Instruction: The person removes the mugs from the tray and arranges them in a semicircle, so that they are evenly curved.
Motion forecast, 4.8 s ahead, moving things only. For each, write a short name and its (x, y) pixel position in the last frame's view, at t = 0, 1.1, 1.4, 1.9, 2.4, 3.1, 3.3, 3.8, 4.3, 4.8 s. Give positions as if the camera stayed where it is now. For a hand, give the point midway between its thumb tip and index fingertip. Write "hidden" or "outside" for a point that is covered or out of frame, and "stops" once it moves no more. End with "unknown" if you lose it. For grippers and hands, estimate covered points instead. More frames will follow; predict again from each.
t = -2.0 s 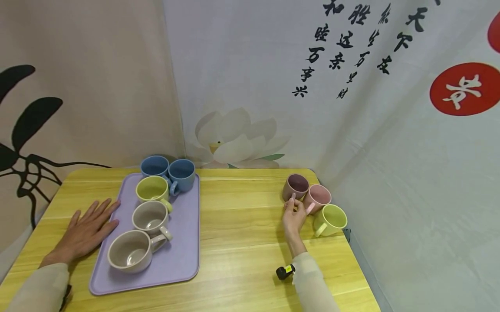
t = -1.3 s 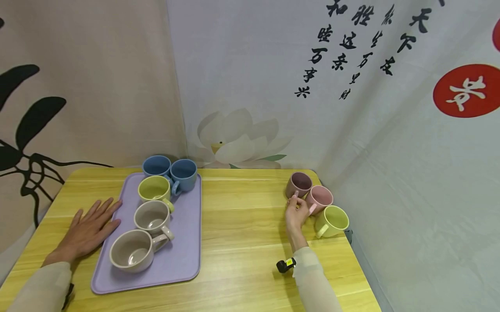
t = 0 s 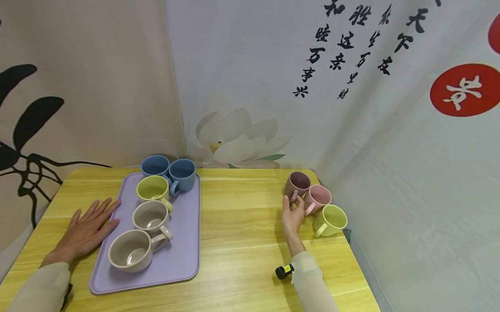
right hand: (285, 196) (269, 205) (249, 208) (213, 211) (191, 203) (176, 194) (171, 193) (166, 192) (171, 193) (179, 192)

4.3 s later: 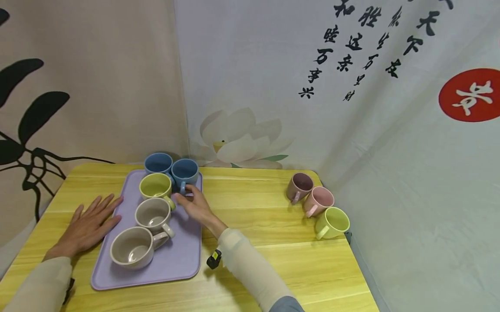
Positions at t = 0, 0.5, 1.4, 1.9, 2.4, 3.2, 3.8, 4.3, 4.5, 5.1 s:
blue mug: (185, 173) (186, 174) (189, 174) (200, 171) (221, 174) (248, 175) (264, 175) (273, 175) (275, 176) (278, 176)
right hand: (173, 191) (181, 191) (186, 191) (197, 190) (218, 192) (244, 192) (261, 191) (269, 188) (271, 188) (274, 189)

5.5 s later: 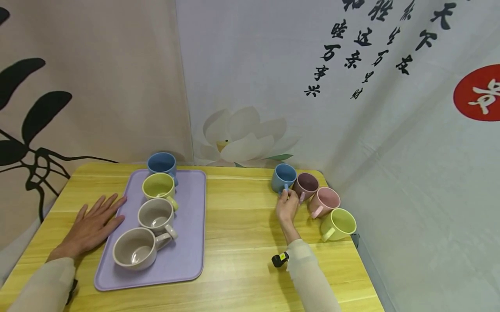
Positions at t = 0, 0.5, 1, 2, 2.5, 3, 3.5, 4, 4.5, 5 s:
right hand: (280, 190) (281, 189) (279, 189) (276, 192) (254, 200) (213, 218) (185, 233) (165, 246) (154, 250) (154, 249)

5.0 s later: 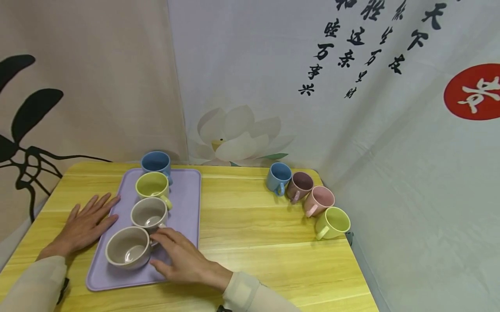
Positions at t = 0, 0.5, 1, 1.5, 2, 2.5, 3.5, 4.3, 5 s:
beige mug: (128, 249) (129, 249) (128, 251) (132, 252) (158, 236) (190, 214) (228, 188) (256, 174) (257, 174)
right hand: (147, 248) (152, 250) (154, 256) (161, 255) (182, 244) (207, 227) (236, 203) (254, 188) (254, 189)

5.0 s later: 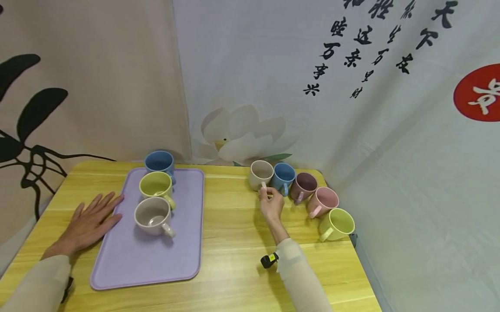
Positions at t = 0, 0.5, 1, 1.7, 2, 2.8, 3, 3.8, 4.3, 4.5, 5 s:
right hand: (257, 189) (257, 189) (257, 189) (245, 194) (216, 205) (172, 226) (166, 228) (161, 235) stops

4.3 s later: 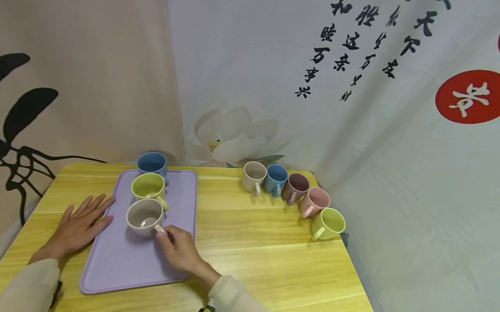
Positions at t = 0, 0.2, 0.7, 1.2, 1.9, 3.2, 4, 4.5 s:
beige mug: (145, 218) (145, 217) (145, 218) (146, 224) (180, 215) (228, 189) (236, 186) (236, 186)
right hand: (154, 237) (153, 236) (155, 236) (160, 242) (190, 233) (232, 204) (239, 201) (239, 201)

